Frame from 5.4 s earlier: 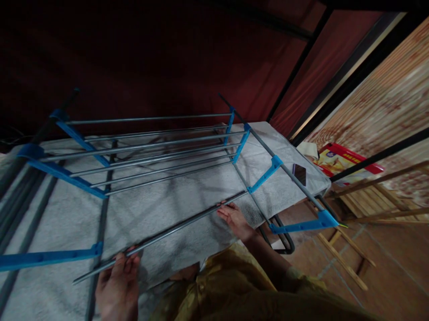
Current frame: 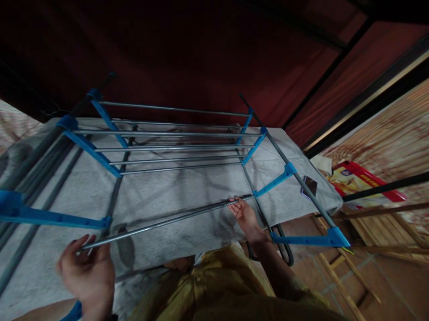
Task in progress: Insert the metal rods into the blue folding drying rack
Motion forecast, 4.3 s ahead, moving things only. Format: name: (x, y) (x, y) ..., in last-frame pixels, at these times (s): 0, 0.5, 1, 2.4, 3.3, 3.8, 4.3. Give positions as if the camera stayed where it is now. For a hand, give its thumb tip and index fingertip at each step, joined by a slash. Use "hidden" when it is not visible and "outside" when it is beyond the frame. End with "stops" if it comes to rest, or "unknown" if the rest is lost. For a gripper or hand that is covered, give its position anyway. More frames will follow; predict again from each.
long gray metal rod: (177, 218) (173, 220) (157, 224) (132, 159) (189, 216) (180, 229) (176, 237)
right hand: (236, 199)/(238, 199) (237, 199)/(237, 198) (233, 200)/(233, 200) (215, 220)/(212, 219) (234, 170)/(233, 167) (241, 165)/(242, 165) (238, 168)/(239, 169)

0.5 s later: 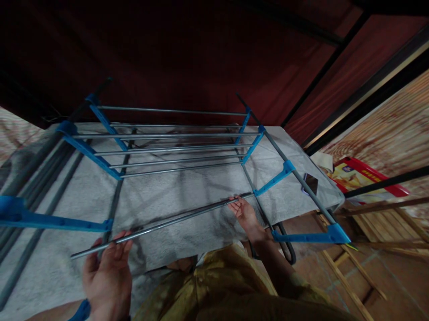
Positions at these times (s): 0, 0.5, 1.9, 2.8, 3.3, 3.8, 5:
long gray metal rod: (174, 221) (158, 225) (131, 162) (190, 217) (180, 230) (177, 238) (159, 199)
right hand: (237, 198)/(237, 197) (233, 200)/(234, 200) (215, 220)/(212, 219) (232, 170)/(231, 167) (240, 165)/(241, 164) (237, 167)/(238, 168) (180, 236)/(178, 227)

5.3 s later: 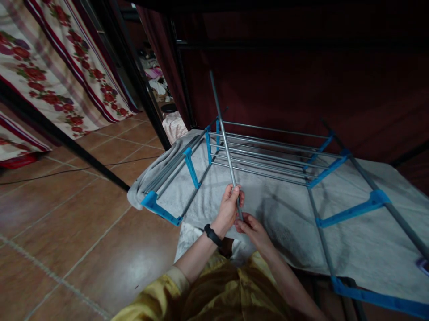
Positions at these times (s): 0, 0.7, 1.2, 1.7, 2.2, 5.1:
long gray metal rod: (229, 157) (234, 182) (231, 186) (239, 191) (239, 203) (252, 215)
left hand: (240, 187)/(240, 190) (237, 179)/(234, 177) (241, 186)/(238, 184) (240, 186)/(238, 186) (223, 192)/(222, 195) (206, 206)/(209, 200)
right hand: (239, 220)/(237, 218) (293, 217)/(297, 217) (297, 219)/(299, 216) (304, 226)/(306, 223) (302, 225)/(304, 223) unknown

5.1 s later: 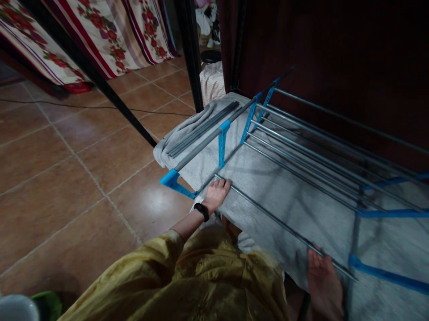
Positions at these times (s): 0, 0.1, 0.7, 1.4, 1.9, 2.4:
long gray metal rod: (272, 217) (272, 215) (274, 214) (274, 214) (270, 212) (263, 204)
left hand: (224, 188)/(229, 182) (224, 187)/(229, 181) (228, 184)/(232, 177) (229, 178)/(224, 180) (226, 175)/(223, 177) (222, 173)/(221, 178)

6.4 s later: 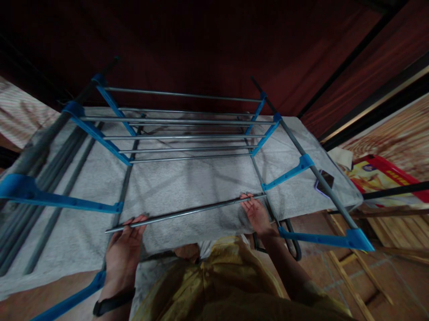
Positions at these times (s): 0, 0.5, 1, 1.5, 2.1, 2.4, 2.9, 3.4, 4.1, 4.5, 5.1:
long gray metal rod: (192, 210) (191, 210) (192, 210) (192, 212) (195, 211) (194, 212) (203, 207) (206, 208) (205, 207) (190, 209) (191, 205)
right hand: (250, 198)/(250, 196) (250, 198)/(251, 196) (251, 198)/(251, 197) (252, 198)/(251, 197) (254, 199)/(251, 197) (254, 199)/(251, 197) (255, 202)/(253, 199) (255, 201)/(253, 200) (254, 199)/(253, 199) (249, 196)/(249, 195) (249, 189)/(250, 190)

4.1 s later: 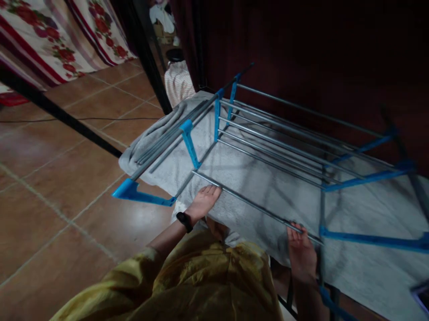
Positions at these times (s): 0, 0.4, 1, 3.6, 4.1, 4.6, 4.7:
long gray metal rod: (251, 203) (240, 196) (243, 193) (256, 197) stops
left hand: (214, 195)/(220, 195) (210, 191)/(216, 188) (214, 188)/(219, 184) (221, 184)/(228, 184) (220, 183)/(228, 182) (196, 175)/(195, 169) (193, 172)/(191, 165)
right hand: (304, 232)/(302, 230) (300, 224)/(300, 223) (306, 218)/(304, 220) unknown

